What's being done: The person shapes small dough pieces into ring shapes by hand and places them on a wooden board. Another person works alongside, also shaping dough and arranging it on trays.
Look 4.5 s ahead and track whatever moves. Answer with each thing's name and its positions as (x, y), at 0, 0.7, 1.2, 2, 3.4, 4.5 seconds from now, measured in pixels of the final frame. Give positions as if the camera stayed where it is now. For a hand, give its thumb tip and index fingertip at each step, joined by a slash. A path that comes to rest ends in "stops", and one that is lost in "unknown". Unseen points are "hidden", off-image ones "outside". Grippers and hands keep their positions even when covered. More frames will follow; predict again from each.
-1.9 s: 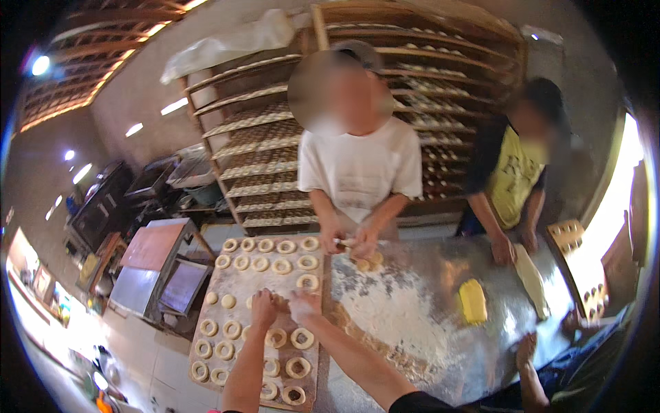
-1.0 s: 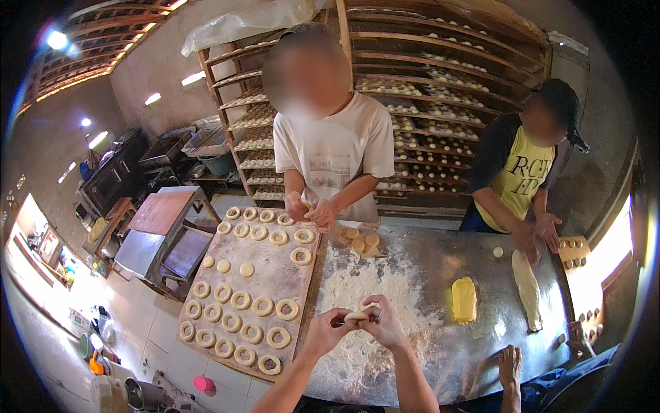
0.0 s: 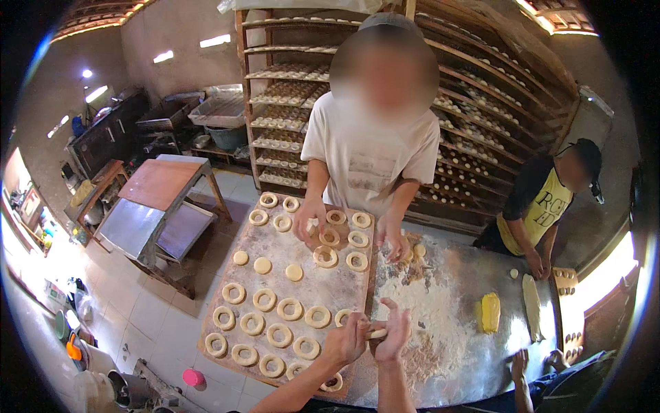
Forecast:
dough piece: (375, 332) (365, 297) (358, 258) (349, 290) stops
dough piece: hidden hidden hidden (398, 327) (356, 316) (322, 287)
left hand: (365, 322)/(362, 318) (360, 288)/(359, 280) (360, 262)/(348, 251) (399, 330)/(390, 321) (347, 309)/(345, 302) (321, 260)/(309, 245)
right hand: (386, 308)/(370, 301) (378, 284)/(371, 275) (367, 264)/(382, 259) (402, 332)/(409, 320) (384, 312)/(362, 296) (340, 264)/(368, 249)

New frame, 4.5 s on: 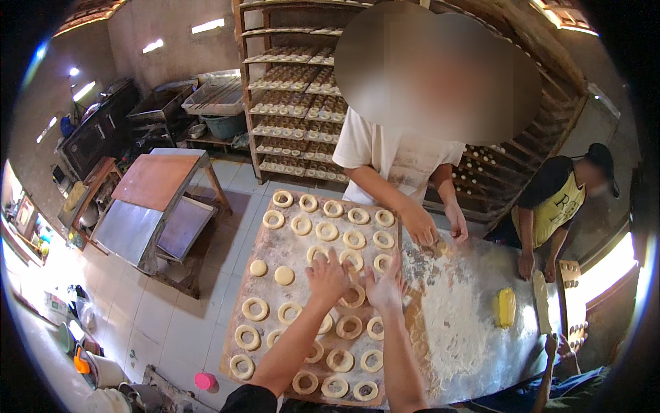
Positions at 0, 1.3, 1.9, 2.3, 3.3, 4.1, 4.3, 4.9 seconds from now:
dough piece: hidden (432, 320) (457, 324) (451, 330) (351, 306) (330, 271) (315, 290) (315, 290)
dough piece: (284, 276) (284, 276) (284, 276) (284, 276) (284, 276) (284, 276) (328, 293) (420, 321)
dough piece: (258, 268) (258, 268) (258, 268) (258, 268) (258, 268) (258, 268) (258, 268) (368, 306)
left hand: (347, 265)/(332, 249) (428, 323)/(425, 313) (449, 325)/(458, 315) (440, 325)/(444, 312) (349, 300)/(344, 294) (323, 258)/(317, 253) (295, 262)/(280, 252) (365, 308)/(361, 294)
right hand: (369, 269)/(397, 252) (436, 320)/(440, 313) (448, 319)/(459, 295) (464, 316)/(448, 305) (356, 303)/(359, 277) (336, 257)/(340, 249) (356, 268)/(377, 249) (419, 323)/(425, 314)

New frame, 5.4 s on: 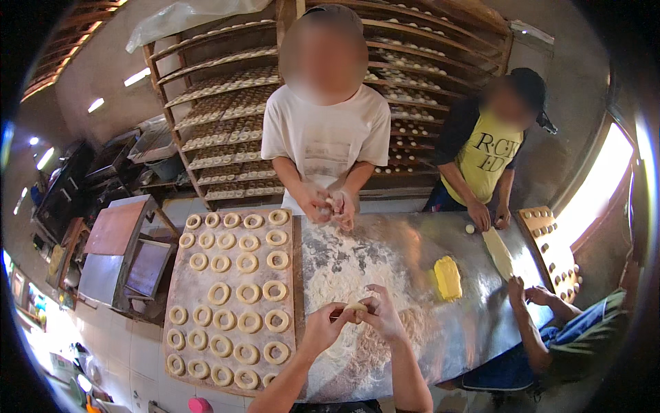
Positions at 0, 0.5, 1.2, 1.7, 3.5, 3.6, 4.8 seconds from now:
dough piece: (355, 311) (347, 313) (261, 326) (207, 316) (209, 297) (210, 298) (200, 287)
left hand: (349, 312)/(345, 308) (341, 316)/(338, 307) (276, 319)/(270, 312) (213, 302)/(213, 298) (215, 298)/(212, 282) (212, 296)/(208, 280) (98, 382)/(87, 365)
right hand: (357, 313)/(367, 289) (339, 309)/(346, 281) (279, 320)/(272, 290) (220, 300)/(220, 281) (227, 292)/(234, 264) (222, 291)/(228, 263) (255, 372)/(254, 361)

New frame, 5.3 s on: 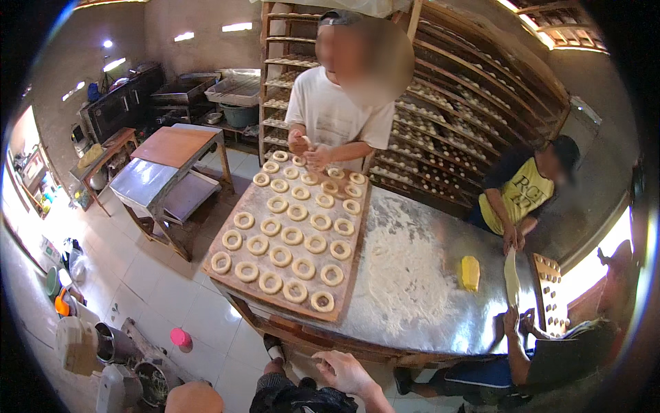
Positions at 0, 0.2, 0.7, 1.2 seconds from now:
right hand: (320, 367)/(317, 357) (334, 384)/(332, 374) (361, 374)/(360, 365) (352, 384)/(349, 372)

